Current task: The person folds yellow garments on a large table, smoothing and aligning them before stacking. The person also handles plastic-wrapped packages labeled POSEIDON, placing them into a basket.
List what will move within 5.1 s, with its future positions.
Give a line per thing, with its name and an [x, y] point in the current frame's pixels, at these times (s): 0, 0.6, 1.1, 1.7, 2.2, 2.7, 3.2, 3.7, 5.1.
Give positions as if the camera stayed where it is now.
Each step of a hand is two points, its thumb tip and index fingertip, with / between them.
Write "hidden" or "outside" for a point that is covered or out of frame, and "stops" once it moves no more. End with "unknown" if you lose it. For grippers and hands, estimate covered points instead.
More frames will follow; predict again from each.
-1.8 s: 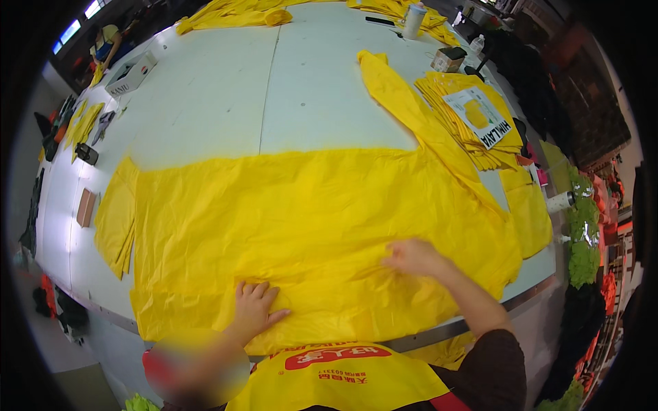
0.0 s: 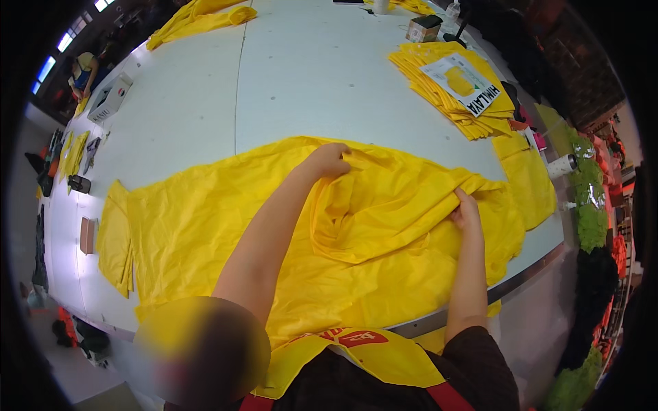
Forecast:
yellow raincoat: [329, 231] [308, 234] [288, 242] [282, 241] [271, 242] [277, 239] [266, 242] [281, 233] [253, 302]
left hand: [348, 165]/[346, 153] [203, 237]/[208, 237] [235, 210]/[243, 193] [201, 215]/[207, 215] [178, 219]/[190, 214] [217, 230]/[217, 219] [213, 199]/[211, 195] [199, 229]/[196, 219] [189, 338]/[187, 329]
right hand: [459, 184]/[453, 189] [448, 186]/[453, 188] [366, 175]/[371, 153] [368, 166]/[379, 147] [369, 165]/[379, 145] unknown

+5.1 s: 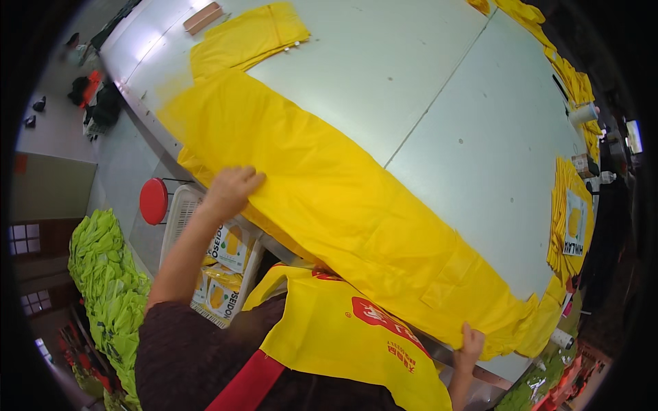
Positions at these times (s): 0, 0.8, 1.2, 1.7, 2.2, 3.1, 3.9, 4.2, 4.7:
yellow raincoat: [355, 216] [355, 199] [346, 194] [347, 193] [336, 198] [403, 232] [381, 239] [411, 244] [419, 238]
left hand: [248, 187]/[259, 179] [249, 188]/[250, 186] [230, 202]/[240, 190] [231, 146]/[226, 139] [216, 145]/[230, 129] [285, 205]/[280, 189] [344, 217]/[348, 195] [325, 208]/[327, 189] [332, 217]/[334, 197]
right hand: [456, 338]/[468, 323] [480, 292]/[483, 283] [451, 259]/[457, 250] [307, 189]/[312, 166] [257, 213]/[269, 177] [321, 169]/[330, 175] [428, 242]/[412, 169] [467, 287]/[473, 273] [491, 279]/[510, 274]

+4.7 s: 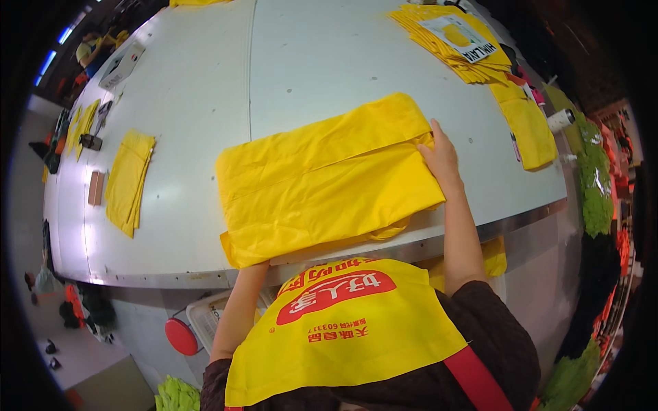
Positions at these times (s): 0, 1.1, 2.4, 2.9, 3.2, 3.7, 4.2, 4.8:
yellow raincoat: [329, 180] [321, 184] [328, 160] [357, 164] [353, 167] [327, 169] [307, 197] [311, 204]
left hand: [267, 229]/[257, 216] [323, 257]/[314, 238] [307, 151]/[307, 130] [369, 168]/[356, 136] [366, 176]/[353, 142] [345, 252]/[327, 215] [300, 235]/[302, 223] [314, 247]/[309, 246]
right hand: [422, 145]/[435, 124] [383, 222]/[372, 193] [306, 173]/[297, 166] [333, 174]/[320, 170] [404, 210]/[402, 218] [391, 166]/[375, 169] [383, 196]/[386, 195] [310, 155]/[314, 132]

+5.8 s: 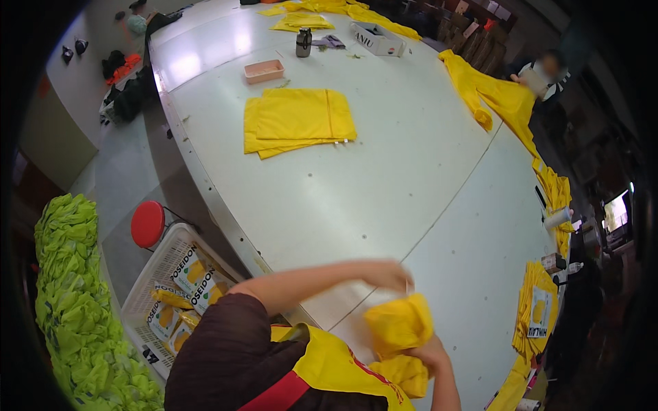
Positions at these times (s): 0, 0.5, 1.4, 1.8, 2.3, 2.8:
yellow raincoat: [401, 344] [456, 365] [454, 364] [441, 360] [427, 355] [424, 341]
yellow zippered pouch: [303, 116] [304, 117] [380, 287] [383, 297] [378, 294] [371, 287]
left hand: [406, 292]/[409, 285] [316, 140]/[316, 141] [363, 339]/[364, 333] [385, 320]/[384, 314] [381, 317]/[379, 313] [381, 307]/[378, 301]
right hand: [404, 349]/[414, 324] [460, 365]/[454, 359] [463, 365]/[458, 357] [448, 364]/[452, 353] [435, 358]/[444, 340] [428, 347]/[445, 324]

